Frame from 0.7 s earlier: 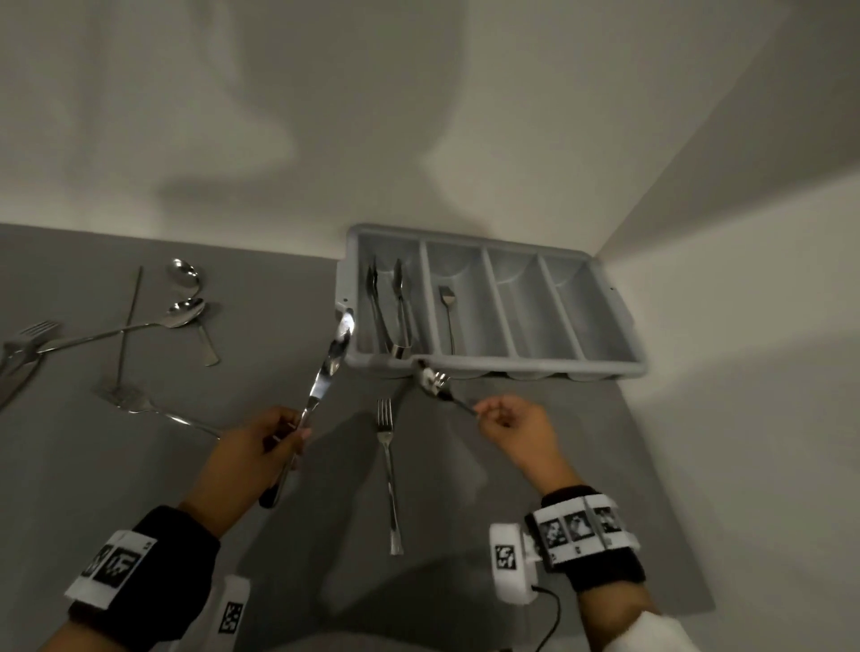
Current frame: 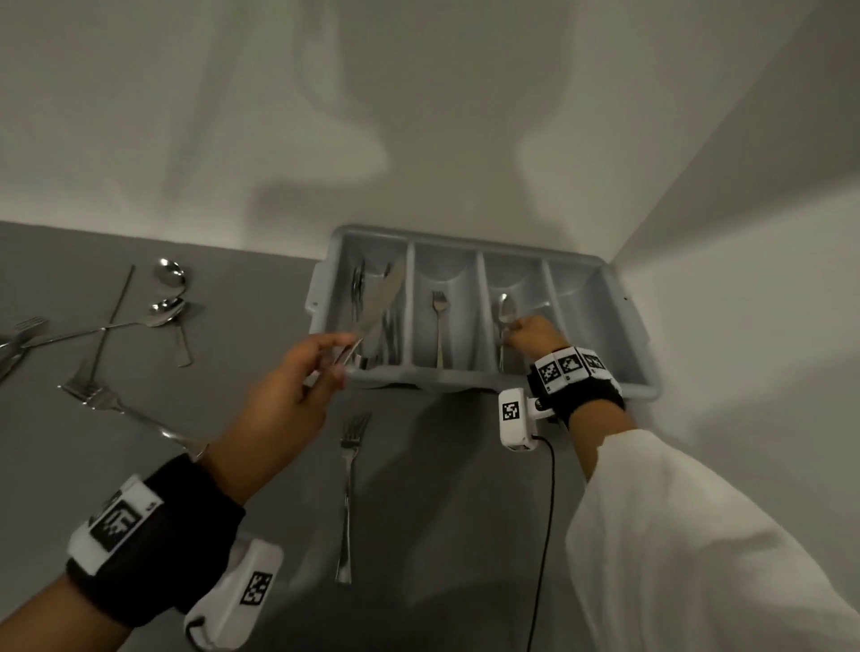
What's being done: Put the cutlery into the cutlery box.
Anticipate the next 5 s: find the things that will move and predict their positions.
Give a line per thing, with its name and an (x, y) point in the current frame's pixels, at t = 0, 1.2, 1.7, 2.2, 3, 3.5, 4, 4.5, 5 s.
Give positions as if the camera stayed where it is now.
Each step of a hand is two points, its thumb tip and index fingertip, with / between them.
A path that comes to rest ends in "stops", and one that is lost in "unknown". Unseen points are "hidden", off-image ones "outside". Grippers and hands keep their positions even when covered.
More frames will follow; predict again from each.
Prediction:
steel table knife: (359, 336) (581, 326) hidden hidden hidden hidden hidden hidden hidden
steel fork: (348, 495) (348, 495) (348, 495) hidden hidden hidden (436, 326) stops
steel fork: (141, 417) (141, 417) (141, 417) (141, 417) (141, 417) (141, 417) (141, 417) (121, 412) (116, 372)
steel fork: (11, 345) (11, 345) (11, 345) (11, 345) (11, 345) (11, 345) (11, 345) (11, 345) outside
steel table knife: (8, 367) (8, 367) (8, 367) (8, 367) (8, 367) (8, 367) (8, 367) (8, 367) outside
left hand: (342, 364)/(358, 340) (596, 364)/(614, 362) (328, 409)/(363, 402) unknown
right hand: (504, 340)/(505, 336) (626, 491)/(615, 472) (461, 437)/(453, 423) unknown

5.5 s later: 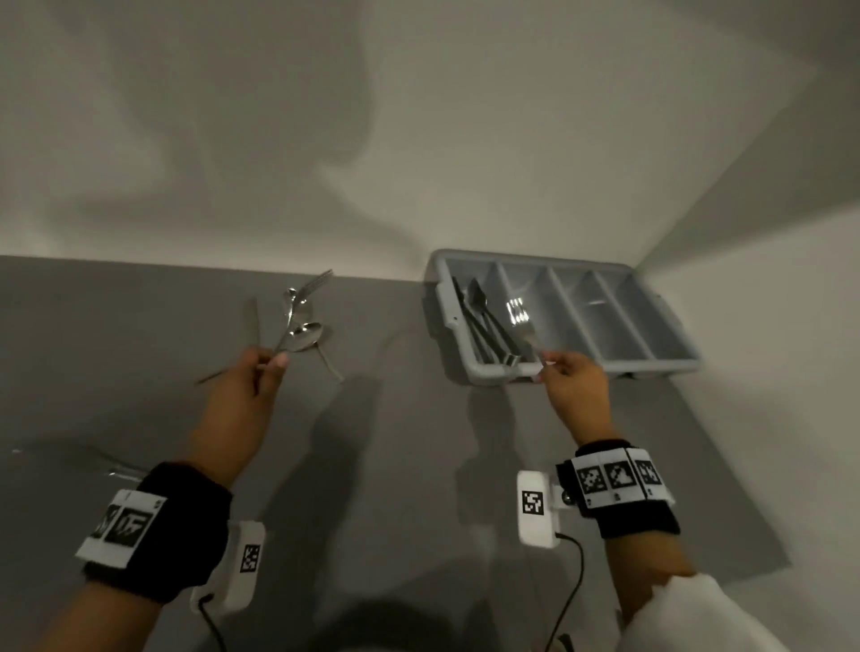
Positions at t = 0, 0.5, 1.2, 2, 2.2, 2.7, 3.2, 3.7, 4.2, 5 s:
steel fork: (531, 341) (545, 304) (529, 330) stops
steel fork: (288, 327) (446, 354) (547, 303) (525, 326) stops
steel table knife: (101, 465) (101, 465) (101, 465) (101, 465) (101, 465) (142, 482) (153, 475) (161, 460) (178, 438) (548, 338)
steel table knife: (254, 329) (254, 329) (254, 329) (254, 329) (254, 329) (254, 329) (258, 366) (311, 395) (363, 384) (663, 318)
left hand: (280, 355)/(282, 369) (458, 379)/(466, 388) (570, 312)/(574, 308) (536, 366)/(539, 360) (402, 401)/(412, 394) (128, 491)/(149, 477) (131, 486)/(138, 468) (156, 470)/(145, 457) (161, 450)/(166, 454) (648, 391)/(596, 342)
right hand: (547, 370)/(539, 361) (557, 325)/(543, 316) (610, 344)/(597, 324) (562, 390)/(546, 379) (468, 388)/(453, 383) (247, 389)/(266, 393) (269, 410)/(275, 411) (334, 404)/(340, 407) (379, 391)/(372, 413) (673, 332)/(671, 328)

